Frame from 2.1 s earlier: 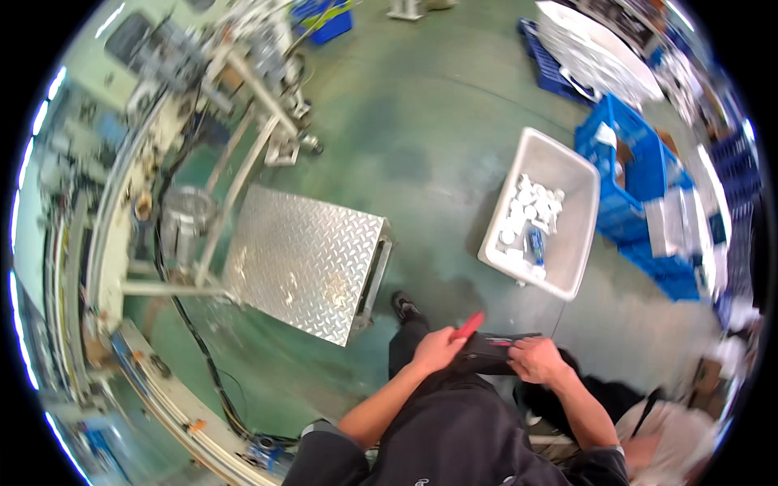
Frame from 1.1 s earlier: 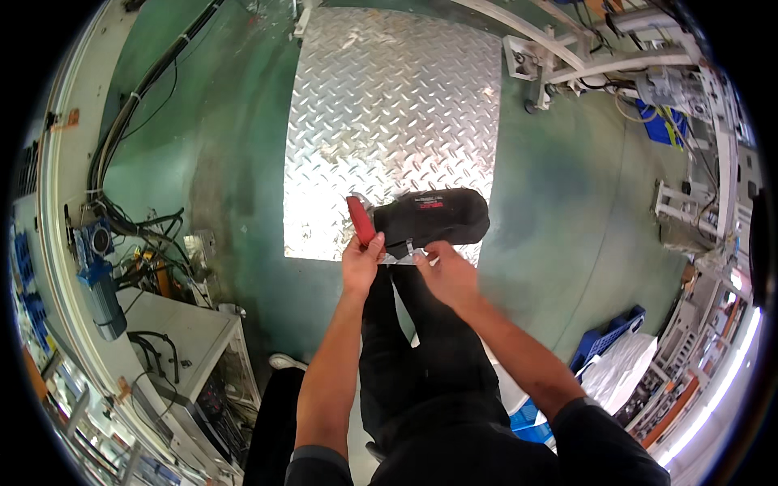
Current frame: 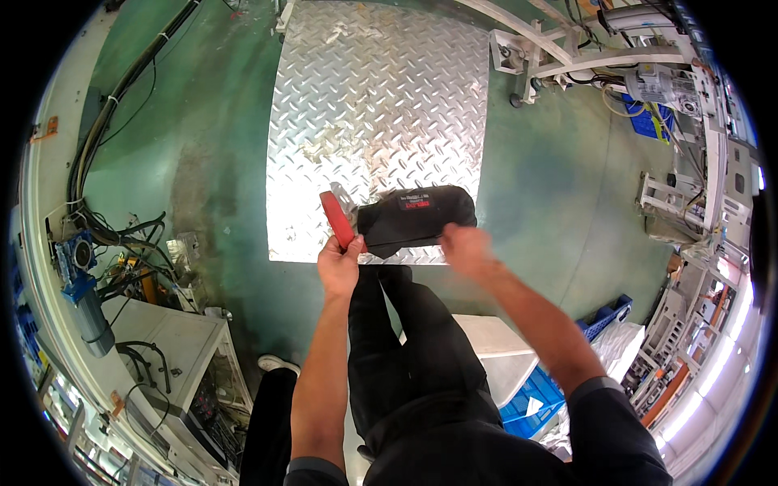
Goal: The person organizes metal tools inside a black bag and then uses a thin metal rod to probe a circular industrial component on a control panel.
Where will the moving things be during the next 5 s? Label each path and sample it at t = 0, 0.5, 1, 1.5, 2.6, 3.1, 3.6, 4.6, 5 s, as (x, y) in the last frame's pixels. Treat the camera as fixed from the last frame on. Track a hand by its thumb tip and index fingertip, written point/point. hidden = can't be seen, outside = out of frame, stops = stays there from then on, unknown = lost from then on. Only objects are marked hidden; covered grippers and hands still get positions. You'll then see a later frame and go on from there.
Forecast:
hex key set in black holder: hidden hidden hidden hidden (420, 238) (462, 255) (538, 389) (595, 484) (589, 478)
left hand: (359, 237)/(357, 239) (405, 236)/(401, 207) (389, 202)/(386, 198) (391, 205)/(387, 201) (399, 222)/(393, 213) (446, 285)/(451, 265) (464, 378)/(518, 375) (566, 481)/(592, 445) (558, 465)/(585, 437)
right hand: (443, 240)/(451, 239) (427, 256)/(431, 232) (427, 260)/(429, 235) (428, 280)/(426, 275) (433, 244)/(435, 234) (467, 261)/(469, 254) (560, 421)/(568, 390) outside/(634, 483) (619, 478)/(634, 479)

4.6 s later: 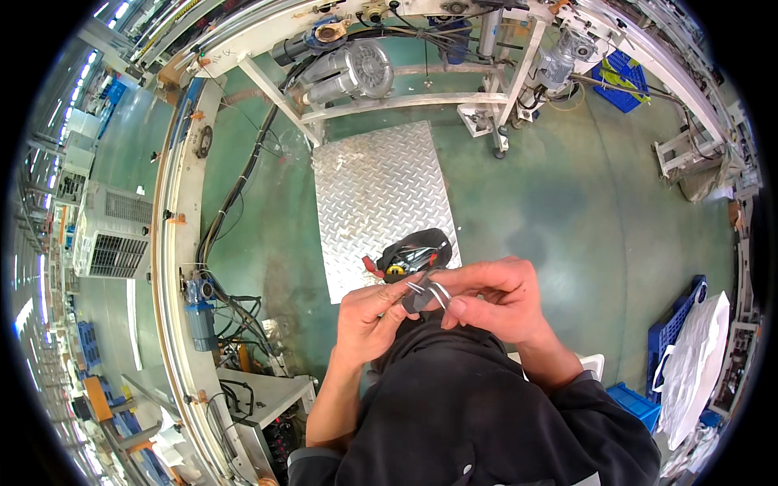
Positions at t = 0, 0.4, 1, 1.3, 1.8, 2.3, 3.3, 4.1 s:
hex key set in black holder: (422, 295) (423, 297) (438, 284) (441, 284) (461, 284) (462, 286) (463, 327) (451, 360)
thin silver hex key: hidden hidden (458, 270) (454, 278) hidden hidden (477, 319) (473, 365)
left hand: (411, 305)/(418, 274) (410, 299)/(417, 274) (426, 296)/(436, 279) (431, 302)/(444, 300) (428, 297)/(455, 310) (402, 263)/(456, 292) (466, 326)/(461, 335) (443, 366)/(452, 362)
right hand: (453, 304)/(432, 273) (460, 298)/(441, 276) (468, 288)/(471, 271) (459, 282)/(462, 267) (471, 268)/(475, 264) (473, 269)/(479, 269) (484, 315)/(489, 314) (483, 359)/(480, 363)

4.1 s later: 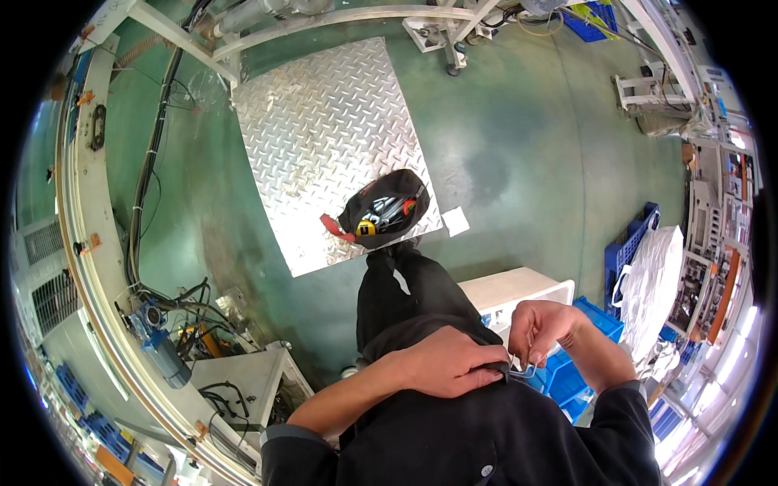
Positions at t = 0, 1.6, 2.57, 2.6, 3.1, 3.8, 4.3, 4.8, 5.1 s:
black tool bag with red strap: (384, 210) (384, 210) (384, 210) (384, 210) (378, 201) (374, 198) stops
hex key set in black holder: (498, 369) (468, 345) (367, 263) (354, 252) (344, 179) (339, 186) (340, 214) (361, 237) (352, 244)
thin silver hex key: (520, 368) (583, 323) (432, 229) (429, 227) (395, 208) (395, 208) (395, 209) (390, 216) (388, 212)
left hand: (494, 379)/(498, 368) (472, 353)/(474, 344) (387, 265)/(369, 262) (378, 254)/(359, 250) (346, 186)/(335, 185) (344, 194)/(334, 189) (348, 215)/(339, 213) (373, 228)/(358, 241) (362, 237)/(358, 242)
right hand: (534, 364)/(524, 363) (617, 308)/(604, 300) (404, 249)/(416, 229) (404, 245)/(412, 224) (406, 217)/(405, 214) (383, 216)/(371, 202) (406, 238)/(400, 231) (404, 245)/(392, 229) (401, 213)/(382, 190)

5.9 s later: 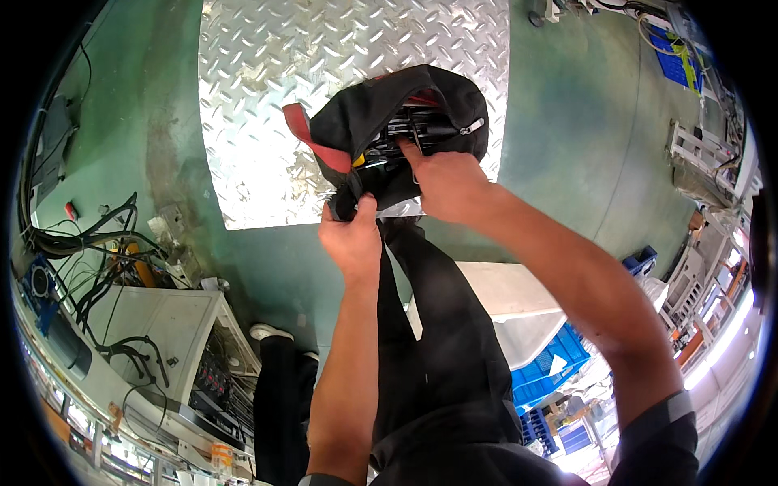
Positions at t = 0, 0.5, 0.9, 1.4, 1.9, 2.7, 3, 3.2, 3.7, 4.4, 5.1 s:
black tool bag with red strap: (397, 136) (400, 141) (400, 142) (401, 143) (404, 143) (408, 147) (408, 141) (409, 140) (408, 146) (417, 137) (420, 136)
hex key set in black holder: (344, 204) (353, 210) (353, 211) (333, 207) (379, 97) (345, 105) (352, 75) (346, 83) (354, 94) (393, 58) (387, 76)
thin silver hex key: (416, 140) (430, 164) (423, 159) (420, 159) (417, 162) (426, 183) (424, 186) (425, 186) (425, 186) hidden hidden
left hand: (367, 195)/(360, 187) (373, 199)/(366, 199) (372, 200)/(365, 202) (363, 184)/(339, 183) (389, 117)/(362, 76) (354, 112)/(339, 106) (366, 94)/(343, 87) (365, 101)/(335, 88) (366, 104)/(353, 108) (388, 82)/(370, 90) (395, 89)/(375, 92)
right hand: (435, 193)/(408, 138) (455, 244)/(433, 192) (434, 205)/(422, 178) (421, 182)/(415, 151) (432, 118)/(433, 105) (445, 201)/(429, 159) (402, 150)/(401, 131) (415, 162)/(412, 139) (443, 182)/(439, 162) (438, 162)/(411, 140) (415, 141)/(417, 147)

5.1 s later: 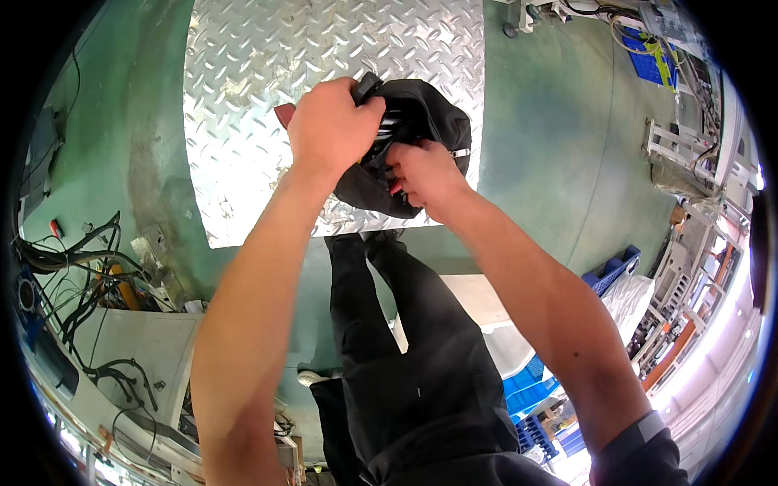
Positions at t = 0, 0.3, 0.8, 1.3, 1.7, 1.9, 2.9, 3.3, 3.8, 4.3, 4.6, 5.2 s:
hex key set in black holder: (366, 87) (368, 87) (355, 94) (354, 143) (337, 140) (311, 129) (378, 190) (413, 158) hidden hidden hidden hidden
thin silver hex key: hidden (415, 173) (431, 256) (413, 250) (396, 245) (410, 206) (397, 224) (391, 225) (410, 232) (605, 261) (657, 271) (703, 282)
left hand: (373, 99)/(354, 103) (374, 101)/(352, 101) (370, 106)/(346, 106) (352, 165)/(339, 145) (343, 161)/(333, 149) (324, 146)/(315, 138) (378, 185)/(367, 165) (390, 176)/(396, 136) (364, 179)/(352, 150) (427, 345)/(414, 326) (605, 316)/(599, 302) (701, 289)/(696, 290)
right hand: (394, 151)/(396, 157) (419, 109)/(436, 120) (414, 188)/(411, 182) (390, 216)/(406, 210) (393, 178)/(400, 185) (401, 130)/(405, 138) (414, 249)/(423, 214) (410, 249)/(422, 214) (418, 240)/(427, 216) (548, 324)/(536, 332) (640, 311)/(630, 319) (705, 283)/(706, 272)

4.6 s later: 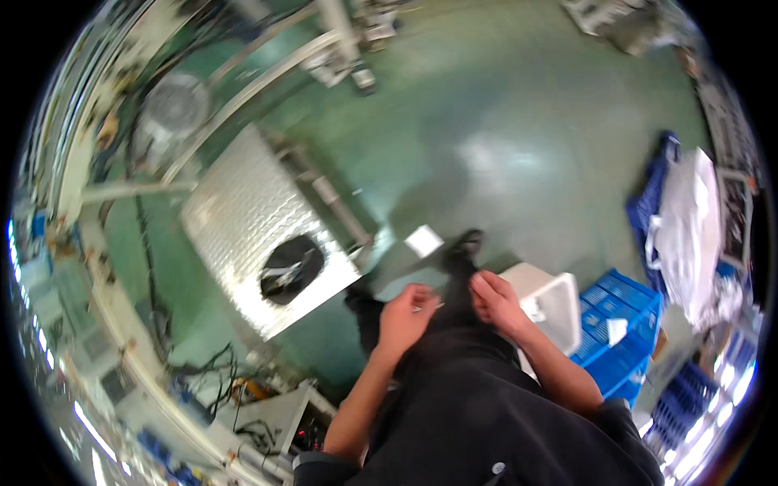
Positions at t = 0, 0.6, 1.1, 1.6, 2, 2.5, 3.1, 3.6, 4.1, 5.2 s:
thin silver hex key: (501, 214) (654, 128) (697, 83) hidden hidden hidden hidden hidden hidden hidden
left hand: (435, 299)/(428, 290) (649, 144)/(643, 153) (692, 81)/(691, 84) (710, 76)/(710, 80) unknown
right hand: (477, 274)/(472, 287) (667, 122)/(654, 109) (706, 92)/(698, 79) unknown

